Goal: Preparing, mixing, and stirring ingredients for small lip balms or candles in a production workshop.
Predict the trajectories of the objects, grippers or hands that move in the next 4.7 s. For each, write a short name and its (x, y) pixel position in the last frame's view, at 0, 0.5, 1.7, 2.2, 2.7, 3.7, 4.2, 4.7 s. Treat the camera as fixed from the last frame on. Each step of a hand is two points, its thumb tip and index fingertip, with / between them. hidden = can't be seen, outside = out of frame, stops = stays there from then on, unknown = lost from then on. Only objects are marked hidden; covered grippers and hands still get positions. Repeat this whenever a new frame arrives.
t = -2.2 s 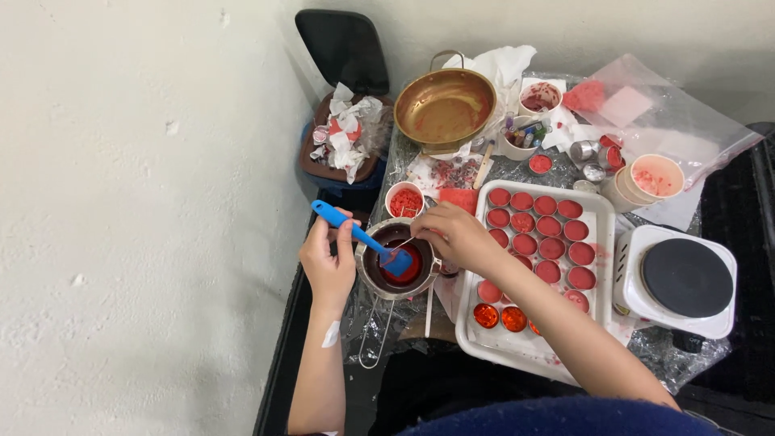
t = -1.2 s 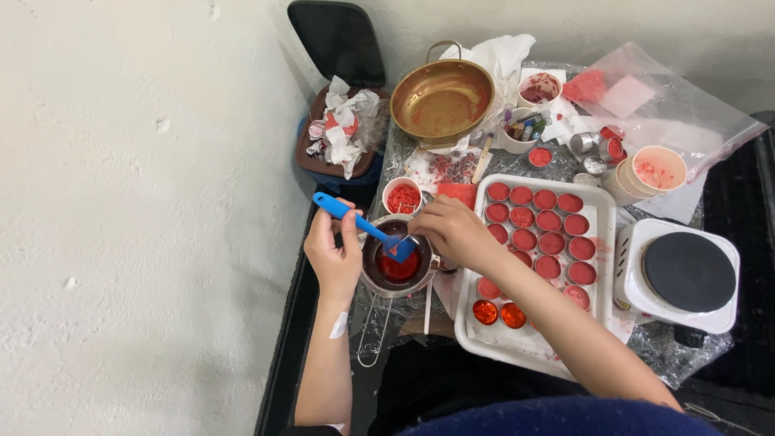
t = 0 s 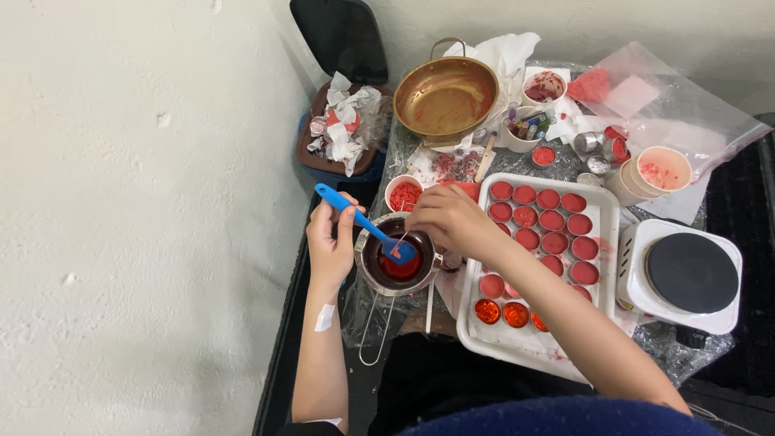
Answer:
blue silicone spatula: (366, 223) (369, 226) (368, 233) (366, 229) (367, 225) (372, 225) (365, 227) (362, 254)
thin wooden toothpick: (401, 240) (403, 239) (408, 241) (402, 245) (403, 245) (409, 247) (408, 250) (418, 240)
left hand: (350, 206)/(354, 203) (357, 206)/(361, 203) (362, 201)/(361, 220) (353, 198)/(361, 215) (355, 193)/(363, 215) (367, 190)/(367, 214) (352, 192)/(359, 216) (356, 229)/(355, 236)
right hand: (416, 230)/(411, 227) (417, 232)/(413, 231) (424, 235)/(420, 230) (416, 240)/(411, 237) (419, 238)/(414, 235) (422, 242)/(418, 240) (420, 247)/(416, 244) (434, 240)/(430, 236)

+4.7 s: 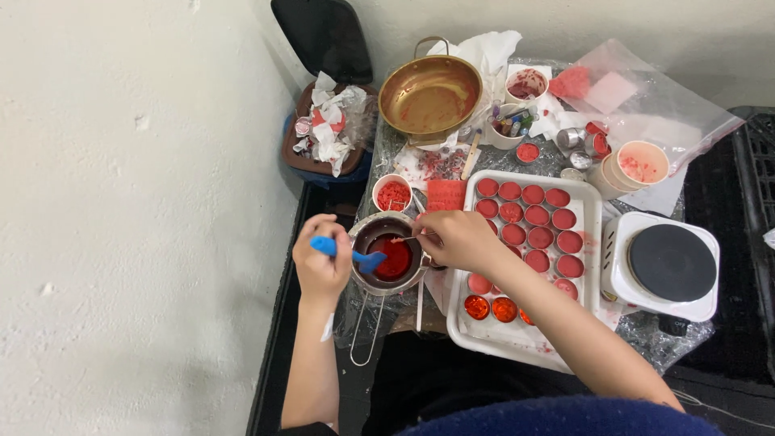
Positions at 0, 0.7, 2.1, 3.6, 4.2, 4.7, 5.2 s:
blue silicone spatula: (349, 254) (364, 235) (359, 242) (374, 243) (367, 251) (380, 247) (372, 245)
left hand: (342, 230)/(341, 237) (366, 206)/(359, 214) (357, 221)/(351, 230) (375, 246)/(370, 236) (372, 245)/(359, 238) (389, 237)/(371, 242) (372, 224)/(359, 236)
right hand: (421, 239)/(417, 234) (423, 244)/(425, 238) (418, 249)/(416, 242) (434, 245)/(430, 240) (443, 238)/(436, 231) (421, 248)/(417, 239) (435, 256)/(432, 249)

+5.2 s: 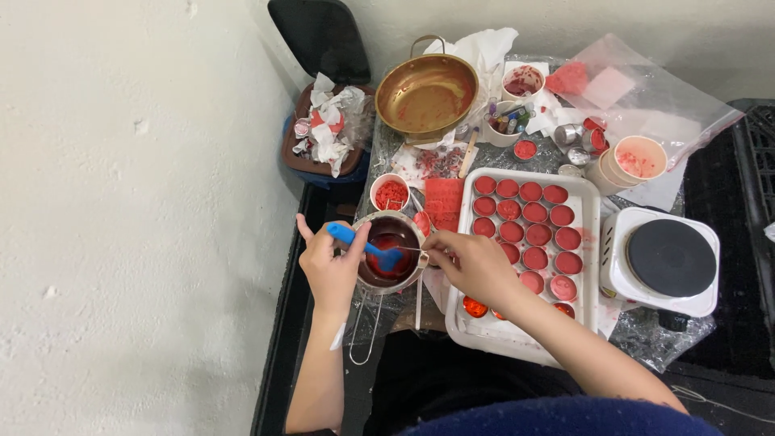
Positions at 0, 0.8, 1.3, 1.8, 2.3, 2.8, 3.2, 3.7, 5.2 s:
blue silicone spatula: (366, 246) (357, 248) (367, 246) (376, 240) (375, 227) (384, 215) (380, 222) (383, 211) (381, 211)
thin wooden toothpick: (411, 249) (407, 257) (430, 241) (464, 204) (462, 150) (436, 113) (436, 119) (408, 112) (395, 84)
left hand: (365, 226)/(352, 238) (358, 233)/(352, 236) (366, 236)/(359, 232) (378, 235)/(368, 227) (380, 223)/(375, 222) (394, 209)/(390, 212) (392, 210)/(389, 213) (397, 194)/(389, 190) (375, 107)/(371, 106)
right hand: (429, 255)/(426, 248) (425, 263)/(425, 259) (456, 245)/(446, 240) (499, 213)/(489, 209) (490, 157)/(475, 153) (463, 129)/(450, 119) (462, 134)/(450, 123) (413, 112)/(409, 110) (412, 89)/(408, 76)

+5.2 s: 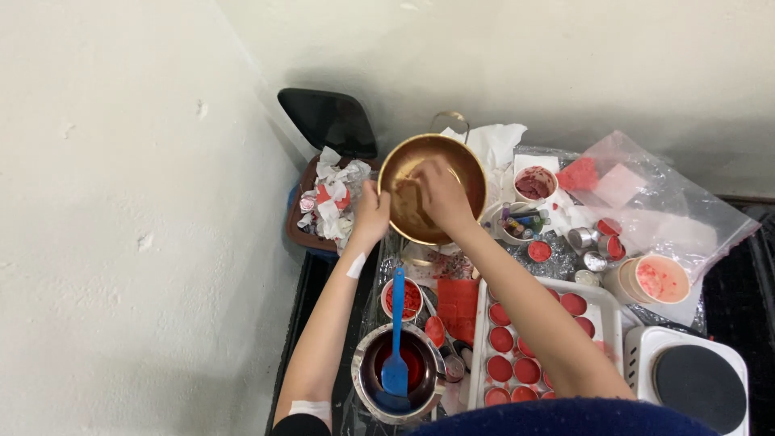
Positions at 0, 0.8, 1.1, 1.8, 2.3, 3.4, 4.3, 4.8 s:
brass two-handled pan: (432, 189) (533, 342) (568, 328) (723, 402) stops
left hand: (384, 192)/(379, 188) (450, 355)/(438, 305) (485, 312)/(494, 265) (636, 344)/(627, 338) (638, 415)/(588, 406) (644, 324)/(638, 285) (629, 345)/(650, 310) (632, 349)/(648, 312)
right hand: (424, 184)/(420, 173) (603, 368)/(608, 357) (628, 381)/(624, 366) outside outside outside (756, 384)/(759, 376) (730, 363)/(736, 364)

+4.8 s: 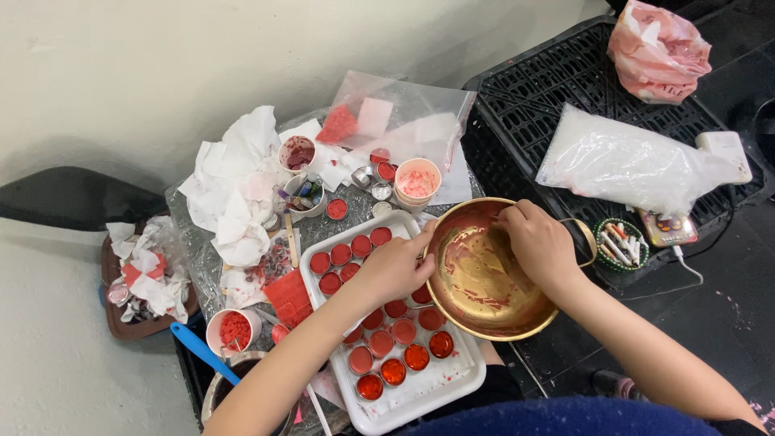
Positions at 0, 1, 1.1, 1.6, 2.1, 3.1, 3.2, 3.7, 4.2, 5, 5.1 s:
blue silicone spatula: (212, 360) (212, 360) (212, 360) (212, 360) (212, 360) (212, 360) (212, 360) (212, 360) (242, 377) (228, 390) (228, 390)
thin wooden toothpick: hidden hidden hidden hidden hidden (494, 235) (490, 240) (375, 304) (246, 375) (398, 277) (414, 267)
left hand: (432, 259)/(434, 219) (431, 260)/(430, 218) (430, 260)/(429, 219) (430, 258)/(423, 220) (431, 260)/(426, 220) (441, 255)/(426, 220) (441, 251)/(423, 218) (333, 282)/(320, 250) (183, 369)/(172, 338) (454, 276)/(426, 219) (450, 268)/(427, 213)
right hand: (501, 223)/(506, 221) (513, 226)/(512, 221) (508, 222)/(508, 219) (497, 225)/(503, 217) (506, 229)/(498, 214) (501, 242)/(506, 229) (498, 250)/(504, 238) (389, 324)/(380, 310) (265, 382)/(261, 368) (525, 229)/(525, 225) (521, 225)/(521, 219)

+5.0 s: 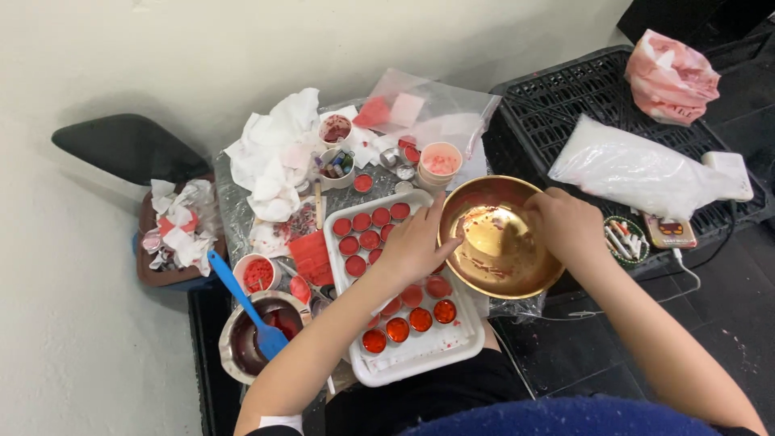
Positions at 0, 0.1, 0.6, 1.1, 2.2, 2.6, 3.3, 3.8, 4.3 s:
thin wooden toothpick: (409, 238) (424, 232) (494, 202) (478, 201) hidden hidden hidden (500, 207) (492, 206)
left hand: (460, 243)/(440, 190) (457, 236)/(441, 185) (446, 237)/(441, 191) (447, 241)/(439, 196) (442, 239)/(438, 201) (445, 240)/(442, 202) (446, 238)/(440, 202) (448, 223)/(446, 201) (406, 217)/(393, 197)
right hand: (529, 210)/(530, 209) (526, 208)/(526, 204) (504, 197)/(503, 199) (487, 197)/(487, 194) (487, 209)/(485, 205) (493, 213)/(489, 208) (482, 206)/(482, 203) (513, 204)/(510, 200) (502, 208)/(503, 201)

